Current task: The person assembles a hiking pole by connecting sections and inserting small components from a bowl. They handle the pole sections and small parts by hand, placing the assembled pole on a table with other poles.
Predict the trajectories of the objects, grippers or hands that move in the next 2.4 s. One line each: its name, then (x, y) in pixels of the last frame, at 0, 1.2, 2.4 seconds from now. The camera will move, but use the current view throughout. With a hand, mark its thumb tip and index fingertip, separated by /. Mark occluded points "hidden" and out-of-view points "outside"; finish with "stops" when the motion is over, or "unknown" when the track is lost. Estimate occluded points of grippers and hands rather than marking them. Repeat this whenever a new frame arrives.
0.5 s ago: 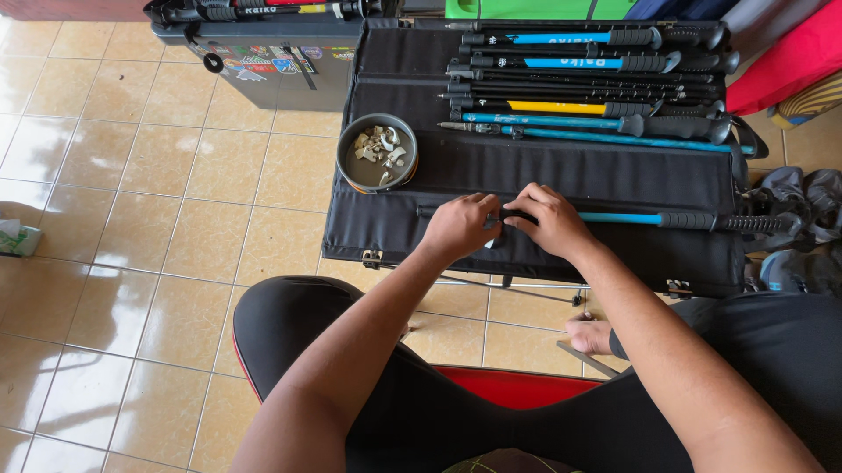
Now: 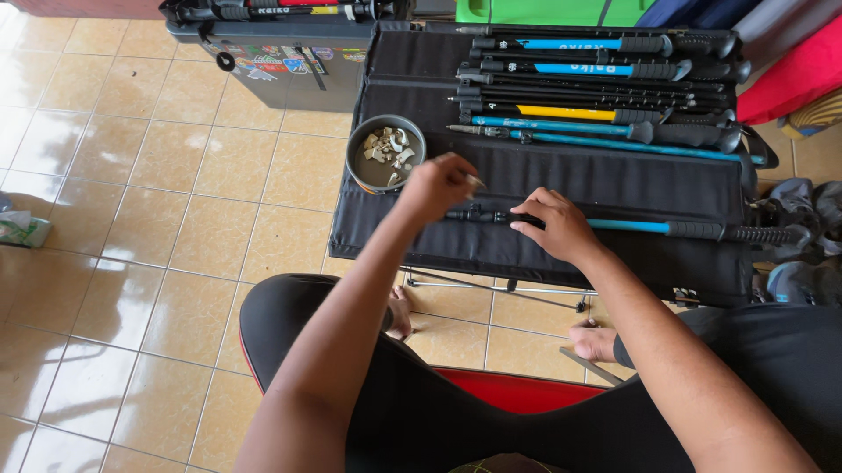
blue and black hiking pole: (616, 225) (632, 228) (642, 230)
left hand: (468, 189)/(473, 174) (460, 211)/(465, 196) (495, 191)/(479, 212)
right hand: (516, 223)/(516, 213) (531, 223)/(529, 204) (499, 217)/(510, 216)

